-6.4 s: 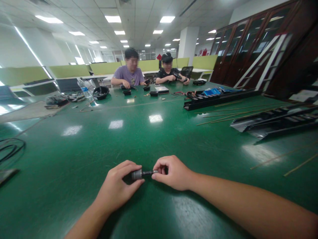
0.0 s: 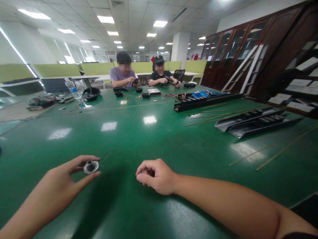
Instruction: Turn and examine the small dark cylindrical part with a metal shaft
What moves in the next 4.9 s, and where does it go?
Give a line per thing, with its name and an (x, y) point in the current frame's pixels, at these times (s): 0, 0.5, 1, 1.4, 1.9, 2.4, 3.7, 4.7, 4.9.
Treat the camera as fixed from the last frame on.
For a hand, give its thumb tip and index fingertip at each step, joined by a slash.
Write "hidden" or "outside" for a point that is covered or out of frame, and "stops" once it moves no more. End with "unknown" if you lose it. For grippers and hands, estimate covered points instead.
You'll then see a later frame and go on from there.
dark cylindrical part with metal shaft: (91, 167) (127, 173) (129, 174) (131, 175) (131, 176) stops
left hand: (99, 172)/(95, 161) (132, 176)/(135, 167) (131, 178)/(132, 170) (132, 180)/(133, 172) (133, 180)/(134, 172) (133, 182)/(134, 173) stops
right hand: (137, 178)/(137, 178) (140, 178)/(137, 163) (140, 180)/(137, 169) (140, 180)/(137, 174) (140, 180)/(138, 176) (138, 180)/(138, 178) stops

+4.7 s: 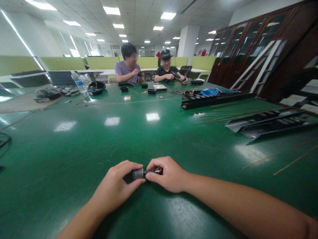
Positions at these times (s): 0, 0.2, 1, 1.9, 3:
dark cylindrical part with metal shaft: (140, 174) (139, 174) (139, 173) (137, 170) (133, 167)
left hand: (141, 180)/(143, 169) (141, 180)/(142, 170) (140, 178)/(142, 168) (138, 176)/(140, 166) (134, 173)/(135, 162)
right hand: (147, 177)/(147, 176) (147, 177)/(147, 177) (147, 175)/(147, 175) (148, 175)/(149, 172) (148, 171)/(152, 170)

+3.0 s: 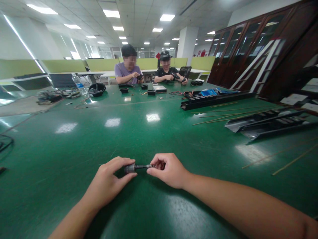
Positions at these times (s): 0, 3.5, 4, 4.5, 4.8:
dark cylindrical part with metal shaft: (133, 168) hidden hidden hidden (144, 158)
right hand: (148, 172)/(151, 170) (144, 204)/(140, 201) (144, 209)/(139, 201) (147, 179)/(144, 169) (152, 170)/(149, 152)

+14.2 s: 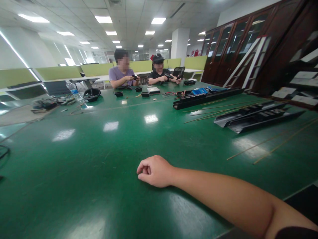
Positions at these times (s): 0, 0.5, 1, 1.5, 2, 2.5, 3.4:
dark cylindrical part with metal shaft: hidden hidden (97, 161) (127, 164) (129, 168) (132, 169) (132, 169)
right hand: (140, 178)/(138, 176) (141, 178)/(139, 176) (141, 175)/(138, 170) (142, 171)/(139, 155) (142, 172)/(138, 162) (140, 173)/(137, 167) (139, 171)/(138, 168)

